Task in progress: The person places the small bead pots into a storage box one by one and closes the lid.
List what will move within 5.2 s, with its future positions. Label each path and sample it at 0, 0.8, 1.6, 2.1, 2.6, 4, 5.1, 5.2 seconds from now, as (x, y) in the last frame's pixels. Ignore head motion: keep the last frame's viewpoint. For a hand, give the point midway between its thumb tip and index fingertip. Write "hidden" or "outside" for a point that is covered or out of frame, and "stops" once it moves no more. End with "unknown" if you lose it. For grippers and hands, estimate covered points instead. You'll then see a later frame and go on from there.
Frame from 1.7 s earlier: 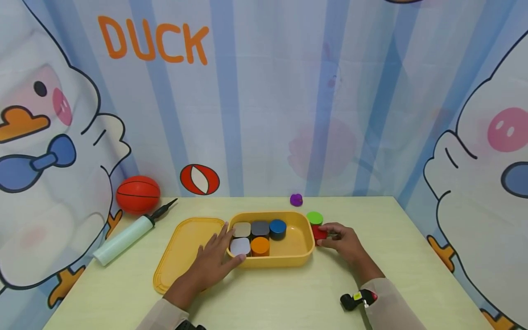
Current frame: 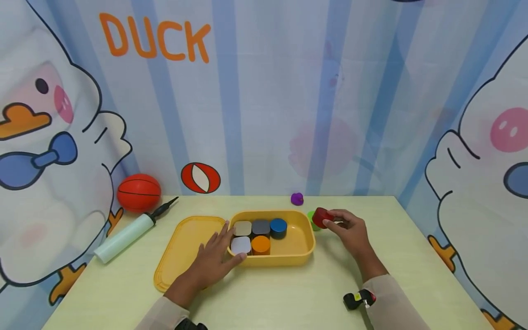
red bead pot: (322, 217) (300, 222) (287, 233) (283, 236) (281, 242) stops
right hand: (320, 213) (300, 218) (286, 229) (283, 232) (282, 236) (282, 236) (302, 214) (304, 213)

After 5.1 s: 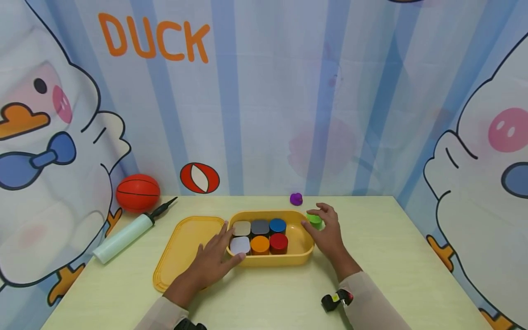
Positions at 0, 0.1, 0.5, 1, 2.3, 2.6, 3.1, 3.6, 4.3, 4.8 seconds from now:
right hand: (301, 214) (303, 213) (310, 210) (313, 211) (311, 214) (313, 212) (314, 210) (318, 211) (312, 215) (304, 217)

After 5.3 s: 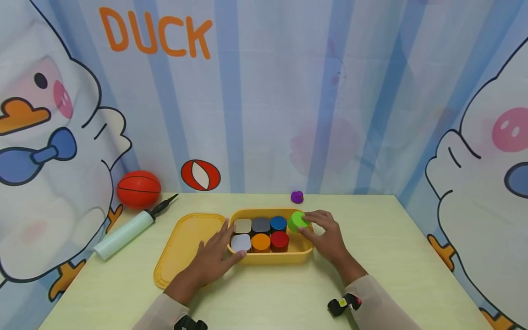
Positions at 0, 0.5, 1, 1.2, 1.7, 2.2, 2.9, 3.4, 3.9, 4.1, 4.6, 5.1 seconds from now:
lime green bead pot: (299, 222) (297, 224) (296, 229) stops
right hand: (297, 218) (296, 221) (294, 224) (294, 225) (294, 226) (294, 228) (293, 227) (293, 223) (285, 217) (276, 218) (247, 221) (220, 233)

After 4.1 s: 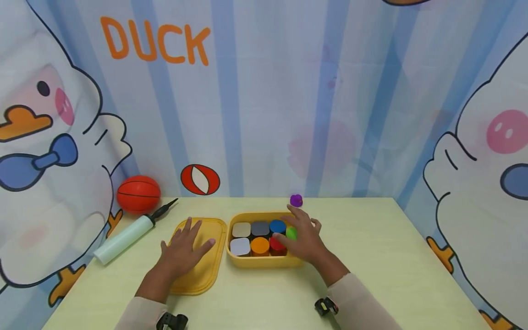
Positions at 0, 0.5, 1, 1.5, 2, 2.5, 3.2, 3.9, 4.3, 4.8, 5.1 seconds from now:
yellow storage box lid: (191, 255) (191, 255) (191, 255) (191, 255) (191, 255) (191, 255) (191, 255) (188, 242) (191, 232) (198, 220) (212, 224)
left hand: (212, 225) (198, 227) (191, 230) (190, 235) (191, 237) unknown
right hand: (275, 221) (246, 224) (218, 237) (197, 253) (196, 259) (199, 260) (199, 261) (195, 254) (199, 249) (215, 240) (234, 223)

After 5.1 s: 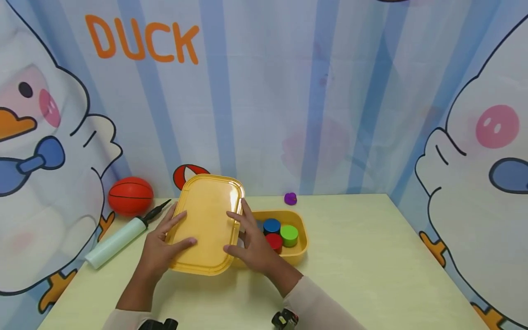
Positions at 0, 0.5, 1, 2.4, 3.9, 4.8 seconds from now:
yellow storage box lid: (205, 225) (217, 230) (222, 232) (237, 212) (249, 198) (252, 201)
left hand: (197, 219) (206, 224) (209, 223) (203, 211) (219, 201) (221, 208)
right hand: (228, 223) (247, 206) (252, 205) (271, 199) (281, 190) (283, 199)

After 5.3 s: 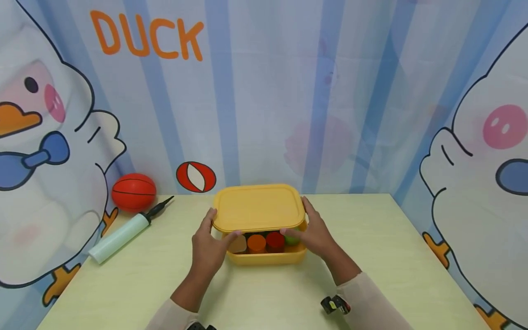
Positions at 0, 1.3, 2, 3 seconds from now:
yellow storage box lid: (259, 208) (268, 224) (268, 229) (267, 231)
left hand: (230, 215) (239, 232) (239, 236) (235, 237)
right hand: (289, 208) (299, 226) (297, 230) (297, 232)

